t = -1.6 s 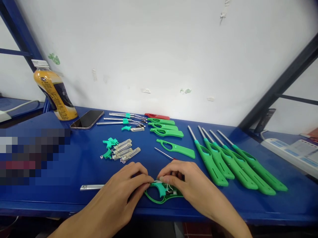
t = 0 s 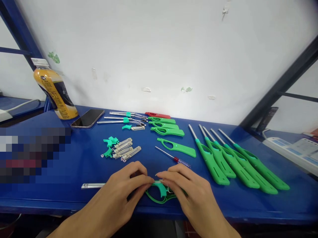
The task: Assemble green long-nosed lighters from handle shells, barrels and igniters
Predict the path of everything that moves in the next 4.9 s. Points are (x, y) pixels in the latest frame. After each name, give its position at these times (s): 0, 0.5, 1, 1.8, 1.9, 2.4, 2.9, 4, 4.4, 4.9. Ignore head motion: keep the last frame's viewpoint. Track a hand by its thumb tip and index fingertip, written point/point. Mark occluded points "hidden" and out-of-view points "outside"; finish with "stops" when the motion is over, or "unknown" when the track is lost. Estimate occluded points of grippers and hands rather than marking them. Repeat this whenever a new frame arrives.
left hand: (146, 181)/(157, 185) (147, 181)/(158, 186) (143, 182)/(161, 183) (140, 192)/(163, 189) (148, 196)/(162, 190) (159, 196)/(164, 188) (159, 198)/(164, 191) stops
right hand: (166, 179)/(154, 177) (169, 181)/(158, 184) (179, 184)/(164, 187) (177, 188)/(167, 194) (177, 188)/(168, 195) (182, 180)/(175, 179) (177, 194)/(177, 194) (176, 194)/(174, 193) (177, 193)/(172, 192) (180, 194)/(173, 193)

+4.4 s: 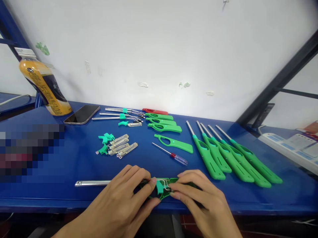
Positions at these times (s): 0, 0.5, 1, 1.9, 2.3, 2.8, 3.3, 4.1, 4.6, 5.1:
open green lighter shell with metal barrel: (158, 187) (158, 187) (158, 187) (157, 187) (157, 188) (158, 188) (152, 187) stops
clear lighter fuel tank: (128, 150) (128, 150) (128, 150) (128, 150) (128, 150) (128, 150) (127, 151) (127, 153) (166, 140) (164, 146)
left hand: (155, 194)/(160, 188) (156, 195)/(159, 190) (155, 196)/(158, 192) (156, 196)/(159, 184) (156, 195)/(159, 186) (156, 196)/(160, 185) (132, 154)/(139, 156) (109, 153)/(114, 158) (119, 154)/(119, 161) (119, 150)/(122, 155)
right hand: (173, 189)/(168, 188) (176, 189)/(168, 188) (175, 189)/(168, 187) (176, 188)/(169, 185) (174, 196)/(170, 189) (173, 193)/(168, 178) (169, 161)/(161, 159) (137, 147)/(133, 148) (174, 142)/(166, 139) (164, 148)/(161, 149)

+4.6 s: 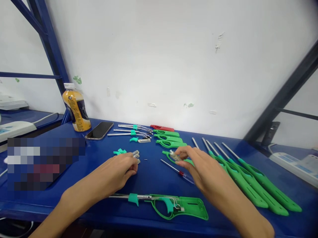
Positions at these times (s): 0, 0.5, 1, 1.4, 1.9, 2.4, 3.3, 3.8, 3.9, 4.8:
open green lighter shell with metal barrel: (163, 204) (163, 204) (163, 204) (163, 204) (163, 204) (163, 204) (163, 204) (173, 206) (174, 206) (184, 204)
clear lighter fuel tank: (176, 157) (174, 163) (172, 165) (173, 166) (169, 167) (168, 169) (159, 174) (192, 176) (195, 187) (199, 188)
left hand: (131, 169)/(132, 176) (132, 166)/(135, 170) (125, 172)/(127, 173) (127, 170)/(129, 175) (148, 160)/(154, 163) (148, 163)/(151, 169) (141, 163)/(139, 182) (172, 190)/(177, 194) (173, 194)/(178, 202) (169, 211)/(173, 207)
right hand: (182, 160)/(175, 157) (173, 165)/(171, 166) (170, 168)/(168, 168) (170, 168)/(169, 168) (166, 173)/(161, 168) (165, 174)/(156, 171) (163, 183)/(157, 188) (190, 180)/(185, 177) (194, 189)/(187, 187) (195, 189)/(183, 184)

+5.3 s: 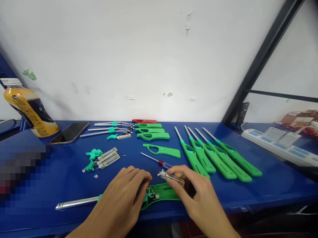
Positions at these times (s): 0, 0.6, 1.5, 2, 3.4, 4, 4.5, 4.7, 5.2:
clear lighter fuel tank: (173, 178) (168, 183) (167, 186) (165, 186) (164, 187) (166, 185) stops
left hand: (144, 180)/(151, 182) (145, 183)/(152, 188) (146, 186)/(154, 191) (147, 186)/(155, 192) (147, 185)/(153, 193) (151, 188)/(156, 192) (148, 185)/(155, 191) (149, 184)/(155, 191) (149, 195)/(158, 193)
right hand: (169, 179)/(166, 176) (169, 183)/(162, 184) (169, 187)/(161, 185) (168, 188)/(158, 181) (168, 189)/(158, 183) (171, 183)/(164, 185) (170, 185)/(162, 183) (169, 185)/(162, 184) (173, 180)/(163, 183)

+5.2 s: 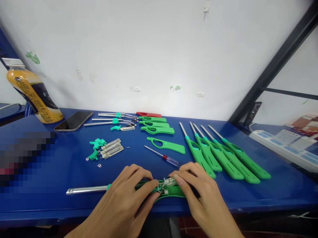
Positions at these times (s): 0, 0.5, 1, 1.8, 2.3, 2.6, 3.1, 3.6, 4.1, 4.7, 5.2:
left hand: (153, 188)/(162, 187) (139, 181)/(152, 186) (139, 184)/(152, 189) (151, 191)/(157, 188) (149, 192)/(159, 189) (148, 193)/(160, 188) (148, 192)/(161, 189) (149, 191)/(164, 187) (148, 191)/(163, 187) (149, 190)/(164, 186) (150, 191)/(166, 189)
right hand: (178, 175)/(167, 177) (179, 175)/(168, 175) (179, 174)/(168, 175) (179, 175)/(168, 176) (179, 176)/(168, 177) (179, 175)/(169, 178) (180, 176)/(174, 187) (178, 177)/(171, 182) (178, 178)/(170, 177) (183, 179)/(167, 179) (183, 182)/(167, 179)

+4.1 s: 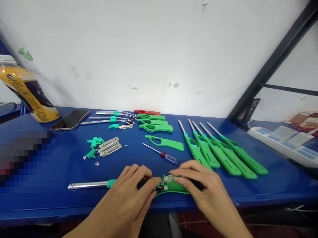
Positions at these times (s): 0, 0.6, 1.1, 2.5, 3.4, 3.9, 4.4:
clear lighter fuel tank: (171, 178) (172, 178) (170, 181) (172, 182) (174, 182) stops
left hand: (146, 189)/(161, 184) (147, 187)/(162, 183) (148, 188)/(164, 186) (141, 189)/(163, 190) (141, 190)/(170, 181) stops
right hand: (176, 175)/(168, 175) (181, 176)/(165, 176) (181, 179)/(165, 176) (176, 177)/(171, 180) (176, 177)/(176, 177) (181, 169)/(175, 165) (182, 171)/(169, 168)

